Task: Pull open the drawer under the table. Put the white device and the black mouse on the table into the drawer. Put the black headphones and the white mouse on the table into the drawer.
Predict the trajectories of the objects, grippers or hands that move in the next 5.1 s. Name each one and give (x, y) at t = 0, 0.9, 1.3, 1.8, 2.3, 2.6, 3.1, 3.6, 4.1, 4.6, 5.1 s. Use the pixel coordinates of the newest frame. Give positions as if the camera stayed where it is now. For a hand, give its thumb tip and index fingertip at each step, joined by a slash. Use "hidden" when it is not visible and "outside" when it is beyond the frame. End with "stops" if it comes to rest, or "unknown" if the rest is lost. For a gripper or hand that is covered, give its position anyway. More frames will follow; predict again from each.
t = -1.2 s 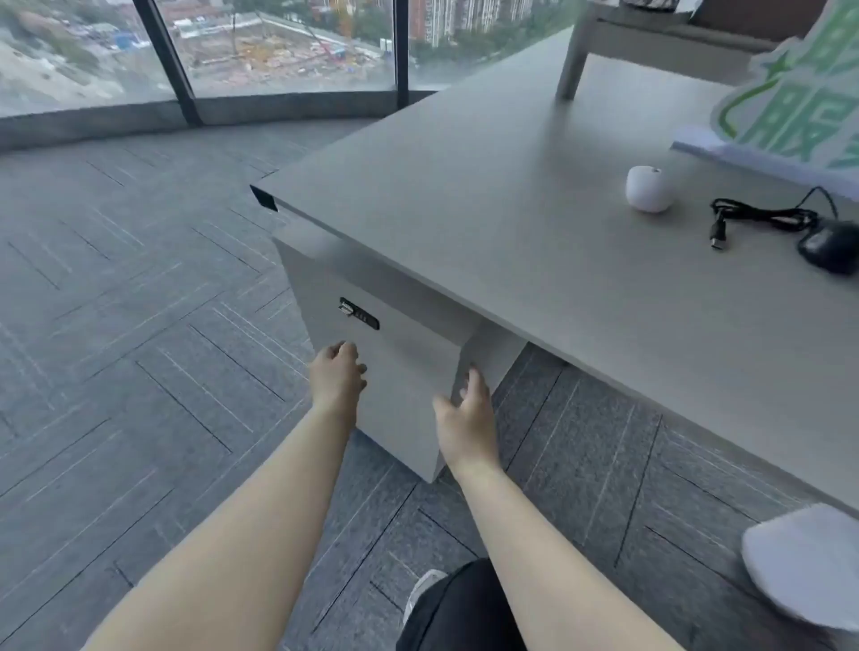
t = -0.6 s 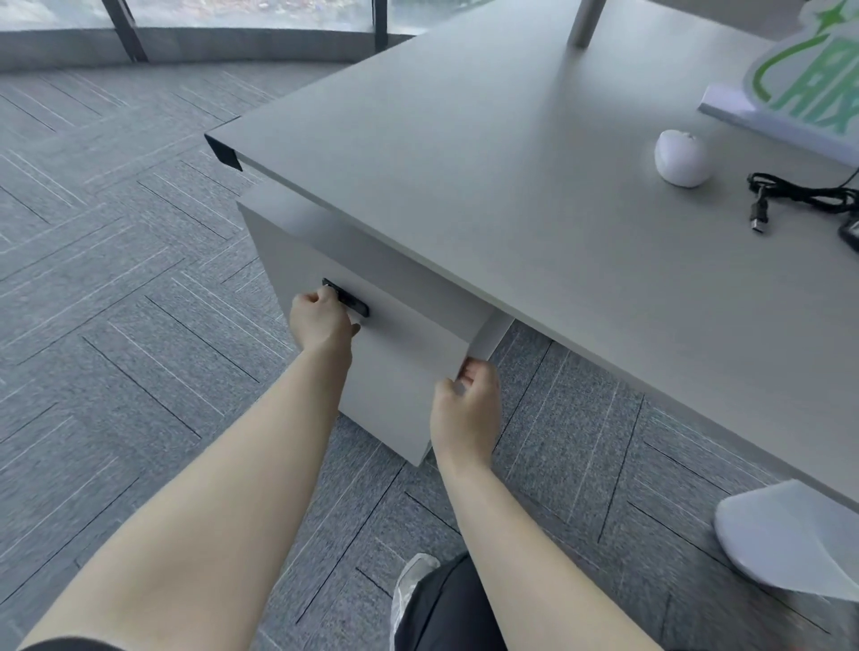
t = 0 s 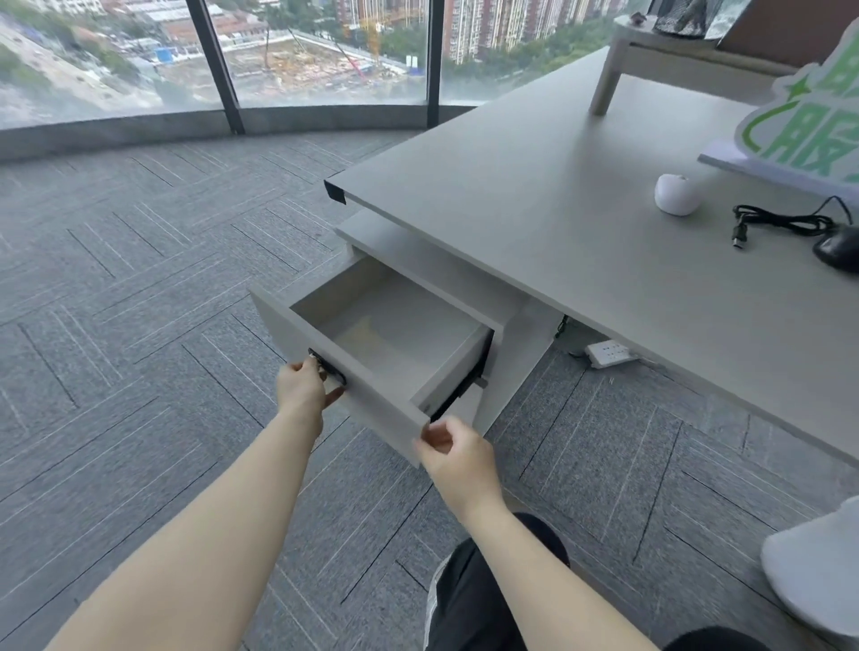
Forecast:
gray drawer with lock: (373, 352) (311, 408) (329, 383) stops
rounded white mouse: (676, 195) (676, 195) (676, 195) (676, 195) (679, 196) (624, 156) (315, 252) (292, 359) (326, 373) hidden hidden
black wired mouse: (840, 250) (840, 250) (840, 250) (840, 250) (828, 244) (818, 174) (518, 154) (384, 315) (400, 343) (415, 356) (415, 356)
left hand: (312, 361)/(319, 362) (178, 454)/(168, 442) (486, 265)/(493, 247) (708, 216)/(697, 176) (693, 204)/(677, 180) (646, 166)/(621, 136) (341, 256)/(305, 228) (304, 360)/(275, 350) (343, 373)/(312, 370) (382, 255)/(366, 243) outside
right hand: (413, 440)/(420, 441) (304, 559)/(328, 549) (668, 319)/(650, 321) (822, 250)/outside (823, 252)/(828, 230) (804, 186)/(819, 145) (495, 181)/(513, 109) (380, 330)/(381, 295) (415, 361)/(397, 333) (437, 279)/(428, 259) outside

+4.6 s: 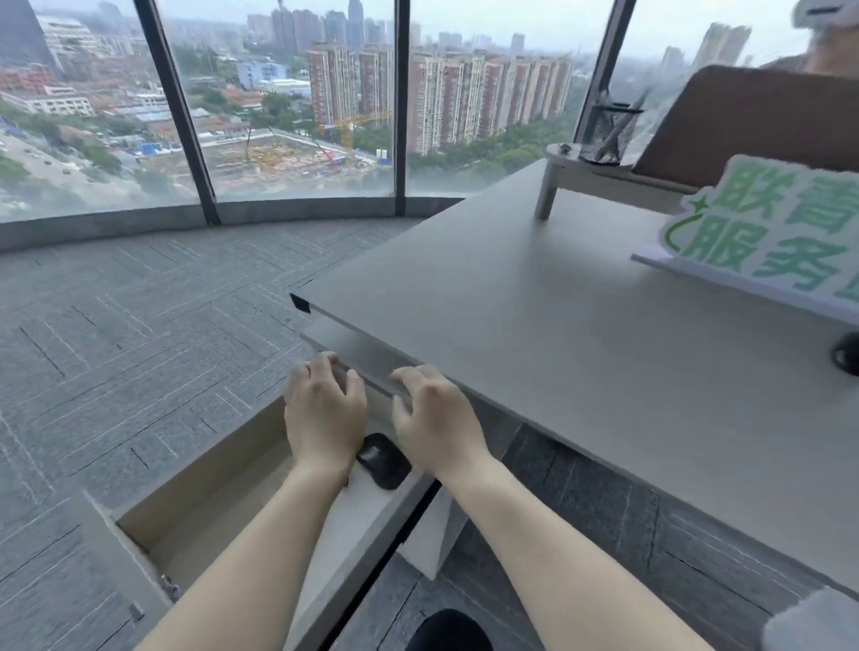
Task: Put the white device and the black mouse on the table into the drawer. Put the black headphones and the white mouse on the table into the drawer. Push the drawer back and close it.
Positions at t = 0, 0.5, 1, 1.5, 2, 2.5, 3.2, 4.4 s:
gray drawer with lock: (248, 517) (248, 517) (248, 517) (248, 517) (248, 517) (248, 517) (248, 517) (263, 574)
black wired mouse: (847, 353) (847, 353) outside outside (694, 231) (259, 392) (225, 527) (200, 631)
flat white mouse: outside outside outside outside (820, 337) (379, 417) (335, 495) (321, 587)
left hand: (348, 371)/(332, 357) (808, 385)/(787, 366) outside outside (738, 262)/(701, 199) (279, 420)/(229, 380) (257, 539)/(220, 536) outside/(169, 599)
right hand: (402, 395)/(393, 373) outside outside outside (796, 333)/(805, 292) (360, 422)/(367, 373) (337, 503)/(340, 476) outside

